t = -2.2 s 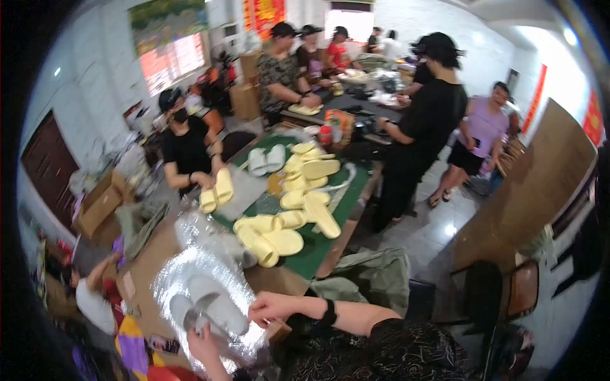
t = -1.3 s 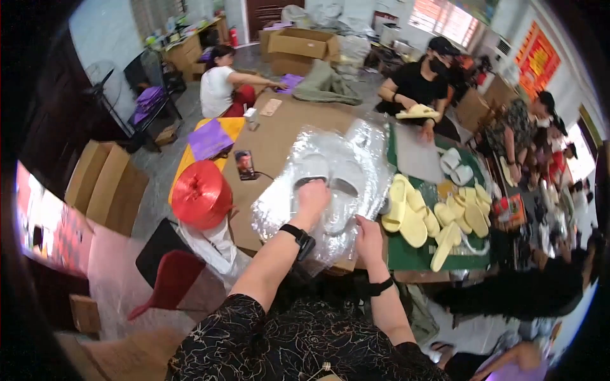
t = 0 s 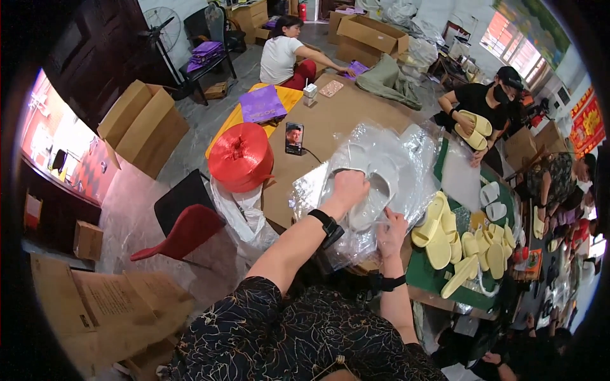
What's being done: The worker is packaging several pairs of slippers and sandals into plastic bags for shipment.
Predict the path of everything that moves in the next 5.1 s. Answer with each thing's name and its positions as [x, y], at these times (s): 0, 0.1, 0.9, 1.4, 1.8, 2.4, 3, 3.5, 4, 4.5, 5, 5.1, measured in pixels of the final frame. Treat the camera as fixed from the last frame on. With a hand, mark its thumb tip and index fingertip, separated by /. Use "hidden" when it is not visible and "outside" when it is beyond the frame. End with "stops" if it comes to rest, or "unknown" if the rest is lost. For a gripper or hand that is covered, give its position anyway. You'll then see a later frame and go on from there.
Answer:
bagged pair of grey slippers: [360, 189] [354, 189] [231, 211] [253, 232] [245, 227] hidden hidden hidden hidden hidden hidden hidden
white woven sack: [243, 214] [243, 214] [243, 214] [243, 214] [232, 217] [221, 212] [235, 225] [227, 220] [222, 214] [230, 218] [231, 210] [231, 210]
stack of clear plastic bags: [376, 186] [376, 186] [376, 186] [376, 186] [376, 186] [376, 186] [365, 190] [367, 192] [371, 191] [372, 191] [365, 194] [363, 191]
left hand: [366, 183]/[358, 182] [360, 181]/[351, 182] [238, 226]/[241, 221] [249, 242]/[249, 248] [235, 252]/[234, 258] [223, 240]/[225, 237] [227, 245]/[227, 241] [215, 232]/[220, 227] [219, 225]/[228, 225] [211, 240]/[216, 245] [236, 226]/[224, 204] [270, 231]/[266, 210]
right hand: [381, 223]/[387, 210] [382, 222]/[387, 210] [385, 219]/[392, 208] [388, 219]/[394, 209] [383, 217]/[389, 207] [388, 220]/[393, 209] [388, 220]/[394, 209] [391, 220]/[395, 208] [396, 218]/[401, 210] [395, 221]/[399, 210] [387, 224]/[395, 211] [385, 221]/[396, 208]

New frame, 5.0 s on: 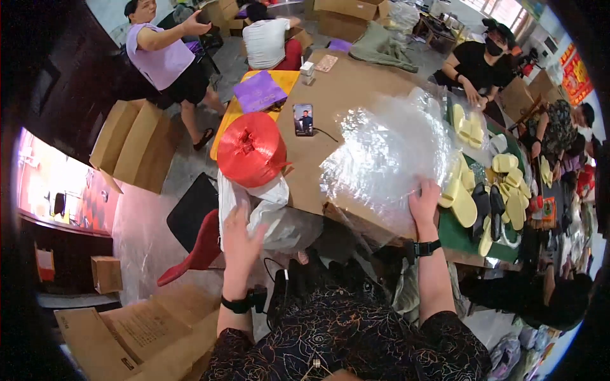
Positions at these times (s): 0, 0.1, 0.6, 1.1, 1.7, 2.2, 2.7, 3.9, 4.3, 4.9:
stack of clear plastic bags: [386, 164] [385, 162] [393, 163] [390, 158] [398, 157] [387, 157] stops
yellow slipper: hidden hidden [455, 181] [455, 181] [452, 176] [468, 192] [435, 197] [394, 178] [414, 185] [445, 224]
yellow slipper: hidden hidden [468, 173] [468, 173] [469, 170] [486, 161] [476, 145] [427, 177] [444, 184] [467, 217]
left hand: [265, 227]/[247, 207] [305, 224]/[295, 202] [372, 199]/[374, 172] [382, 175]/[382, 158] [393, 163]/[397, 132] [386, 166]/[396, 132] [386, 175]/[389, 150] [379, 185]/[378, 161] [389, 185]/[385, 158] [386, 190]/[392, 179]
right hand: [414, 190]/[419, 176] [412, 188]/[420, 173] [413, 156]/[420, 163] [420, 152]/[422, 164] [445, 187]/[449, 177] [476, 175]/[481, 172] [488, 150]/[484, 159] [407, 177]/[413, 182] [428, 186]/[431, 189] [456, 230]/[459, 225]

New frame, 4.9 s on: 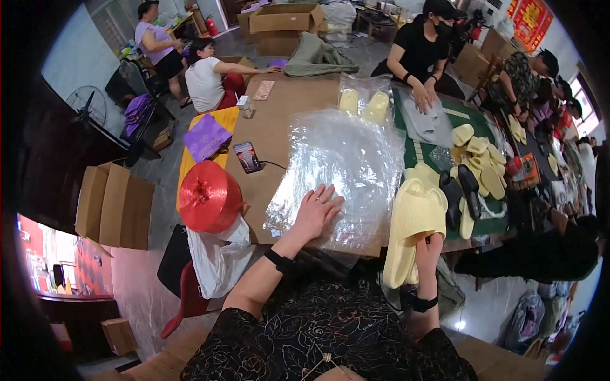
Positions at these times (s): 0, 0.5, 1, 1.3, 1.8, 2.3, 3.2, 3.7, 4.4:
yellow slipper: [405, 231] [376, 246] [387, 232] [391, 238] [393, 242] [366, 246] [324, 164] [311, 165] [260, 180]
yellow slipper: [427, 219] [413, 232] [420, 226] [425, 234] [428, 235] [403, 228] [362, 170] [348, 177] [294, 179]
clear plastic bag: hidden hidden hidden hidden [335, 184] [336, 185] [344, 182] [342, 179] [284, 187]
left hand: [338, 211]/[342, 198] [344, 205]/[345, 192] [341, 212]/[342, 200] [346, 230]/[348, 201] [339, 204]/[341, 200] [335, 199]/[341, 190] [332, 223]/[345, 209] [338, 175]/[319, 172] [268, 186]/[267, 183]
right hand: [420, 233]/[422, 226] [391, 249]/[400, 249] [402, 227]/[409, 235] [407, 234]/[414, 242] [408, 240]/[416, 249] [386, 247]/[394, 248] [340, 172]/[350, 171] [390, 190]/[387, 186] [379, 196]/[374, 185]

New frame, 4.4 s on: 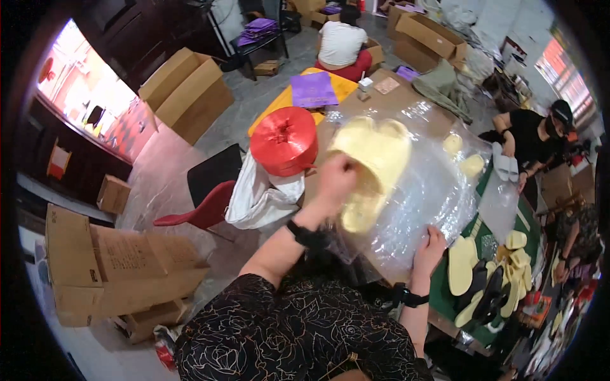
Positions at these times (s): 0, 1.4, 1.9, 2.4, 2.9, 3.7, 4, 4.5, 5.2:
white woven sack: [262, 197] [262, 197] [273, 198] [274, 192] stops
stack of clear plastic bags: [415, 200] [415, 200] [415, 200] [402, 201] [386, 197] stops
yellow slipper: [351, 157] [260, 186] hidden hidden hidden hidden hidden hidden hidden
yellow slipper: [376, 176] [266, 183] [267, 212] hidden hidden hidden hidden hidden hidden
yellow slipper: [460, 267] [460, 267] [460, 267] [460, 267] [454, 263] [483, 196] [457, 189] [462, 181] [464, 154]
yellow slipper: hidden hidden hidden [470, 254] [470, 254] [457, 250] [444, 231] [436, 229] [415, 199]
clear plastic bag: [362, 176] [263, 187] hidden hidden hidden hidden hidden hidden hidden
left hand: [350, 167]/[350, 163] [263, 217]/[261, 214] [281, 232]/[279, 231] [353, 205]/[348, 181] [382, 233]/[394, 208] [380, 231]/[391, 204] [381, 233]/[393, 208] [382, 236]/[401, 215] [398, 238]/[414, 217]
right hand: [427, 238]/[429, 227] [431, 237]/[433, 227] [429, 237]/[431, 226] [421, 238]/[425, 226] [455, 282]/[457, 291] [533, 236]/[527, 225] [522, 212]/[514, 195] [551, 234]/[539, 205] [524, 204]/[515, 188]

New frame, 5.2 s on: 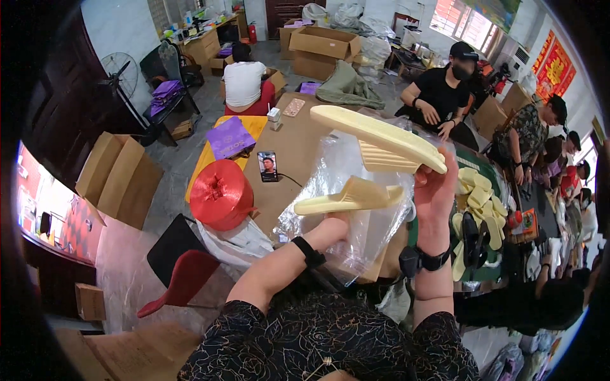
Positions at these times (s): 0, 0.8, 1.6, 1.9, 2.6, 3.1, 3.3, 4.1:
stack of clear plastic bags: [338, 205] [338, 205] [347, 177] [359, 204] [346, 196] stops
yellow slipper: [379, 141] [369, 164] [409, 234] [414, 282] [357, 179] [360, 185] [363, 180] [395, 214]
yellow slipper: [351, 198] [363, 220] hidden hidden [367, 226] [371, 225] [371, 225] [368, 218]
left hand: [358, 237]/[364, 214] [359, 228]/[366, 208] [359, 213]/[370, 198] [349, 225]/[384, 202] [328, 230]/[340, 210] [324, 210]/[329, 185] [334, 211]/[335, 190] [365, 259]/[373, 234]
right hand: [451, 155]/[437, 147] [473, 168]/[445, 152] [511, 217]/[488, 197] [513, 236]/[492, 217] [423, 149]/[407, 150] [395, 152]/[388, 157] [411, 161]/[400, 158] [425, 220]/[411, 210]

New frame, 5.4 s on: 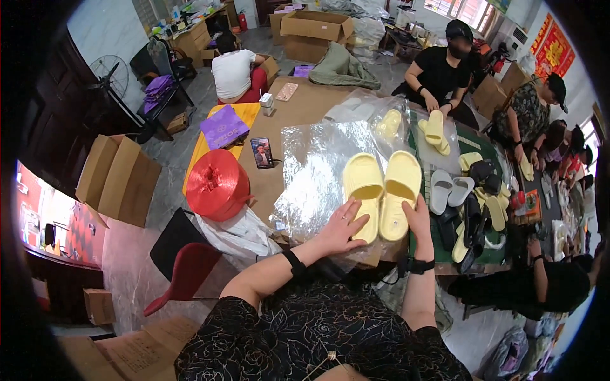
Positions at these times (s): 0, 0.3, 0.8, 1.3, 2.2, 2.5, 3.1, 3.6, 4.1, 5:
yellow slipper: [400, 193] [393, 194] [396, 189] [451, 213] [405, 214] [423, 224] [394, 243] [393, 246] [380, 222] [353, 188]
yellow slipper: [362, 197] [357, 197] [362, 195] [442, 218] [380, 215] [405, 228] [361, 269] [356, 260] [343, 237] [319, 178]
clear plastic bag: hidden hidden hidden hidden hidden [345, 187] [351, 191] [350, 188] [360, 204] [342, 191]
left hand: [363, 242]/[364, 216] [362, 242]/[363, 216] [343, 235]/[343, 205] [341, 222]/[346, 210] [345, 240]/[354, 218] [345, 236]/[350, 222] [348, 201]/[342, 203] [356, 203]/[358, 201] [370, 237]/[376, 228] [344, 194]/[329, 185]
right hand: [402, 202]/[413, 189] [386, 202]/[402, 194] [376, 192]/[386, 195] [452, 219]/[448, 214] [397, 208]/[402, 216] [421, 225]/[421, 229] [382, 268]/[387, 249] [373, 254]/[382, 255] [363, 230]/[366, 225] [366, 269]/[361, 262]

